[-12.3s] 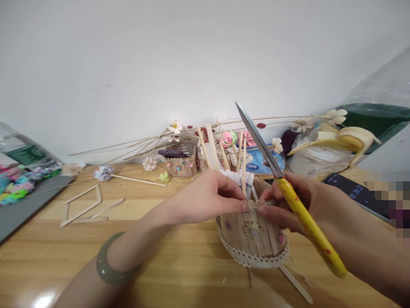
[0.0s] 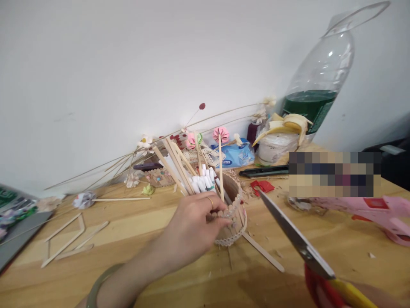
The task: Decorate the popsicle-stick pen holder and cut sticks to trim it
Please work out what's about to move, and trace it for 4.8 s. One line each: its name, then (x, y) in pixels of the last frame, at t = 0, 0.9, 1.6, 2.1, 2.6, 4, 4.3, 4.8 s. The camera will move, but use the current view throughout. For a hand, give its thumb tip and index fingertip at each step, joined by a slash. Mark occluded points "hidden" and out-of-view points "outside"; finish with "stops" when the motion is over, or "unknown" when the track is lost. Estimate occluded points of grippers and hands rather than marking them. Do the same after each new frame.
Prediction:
popsicle-stick pen holder: (224, 214) (204, 214) (201, 217) (202, 217) (198, 215) (203, 213) stops
scissors with red and yellow handles: hidden (281, 236) (267, 258) stops
dark green utility knife: (264, 172) (264, 172) (264, 172) hidden hidden (256, 206) stops
strip of lace trim: (234, 205) (204, 201) (211, 206) (211, 206) (209, 203) (211, 195) stops
left hand: (227, 216)/(226, 220) (190, 211)/(193, 212) (195, 214)/(200, 215) (197, 216)/(204, 217) (197, 214)/(201, 217) (204, 208)/(203, 210) stops

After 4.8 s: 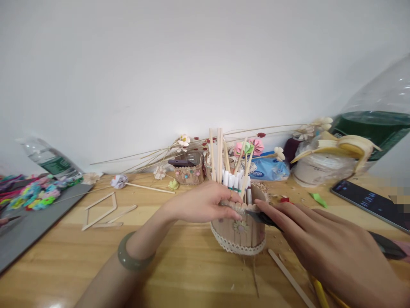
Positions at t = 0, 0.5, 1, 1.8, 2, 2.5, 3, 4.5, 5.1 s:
dark green utility knife: (317, 232) (321, 230) (317, 237) (306, 228) (307, 228) (316, 226) (306, 220) (267, 216) (286, 192)
right hand: (298, 225)/(260, 201) (299, 222)/(260, 200) (291, 222)/(261, 199) (289, 221)/(258, 202) (290, 223)/(258, 202) (296, 219)/(259, 203) (287, 216)/(257, 199) (256, 209)/(255, 211) (274, 188)/(276, 194)

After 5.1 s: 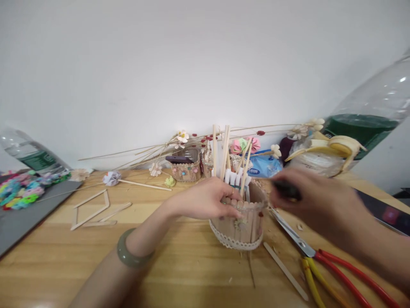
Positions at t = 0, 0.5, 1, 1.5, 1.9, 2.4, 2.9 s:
dark green utility knife: (286, 188) (286, 214) (290, 222) (342, 184) (318, 195) (296, 197) (270, 195)
strip of lace trim: (256, 205) (251, 205) (246, 205) (258, 208) (259, 203) (256, 195) (237, 196)
left hand: (245, 216)/(241, 214) (245, 216)/(242, 214) (242, 213)/(244, 214) (243, 219)/(239, 218) (239, 215)/(235, 214) (238, 219)/(225, 209) (241, 215)/(227, 208)
right hand: (275, 184)/(276, 190) (264, 205)/(257, 205) (275, 208)/(255, 210) (303, 170)/(318, 185) (284, 192)/(290, 198) (277, 190)/(265, 187) (249, 197)/(243, 192)

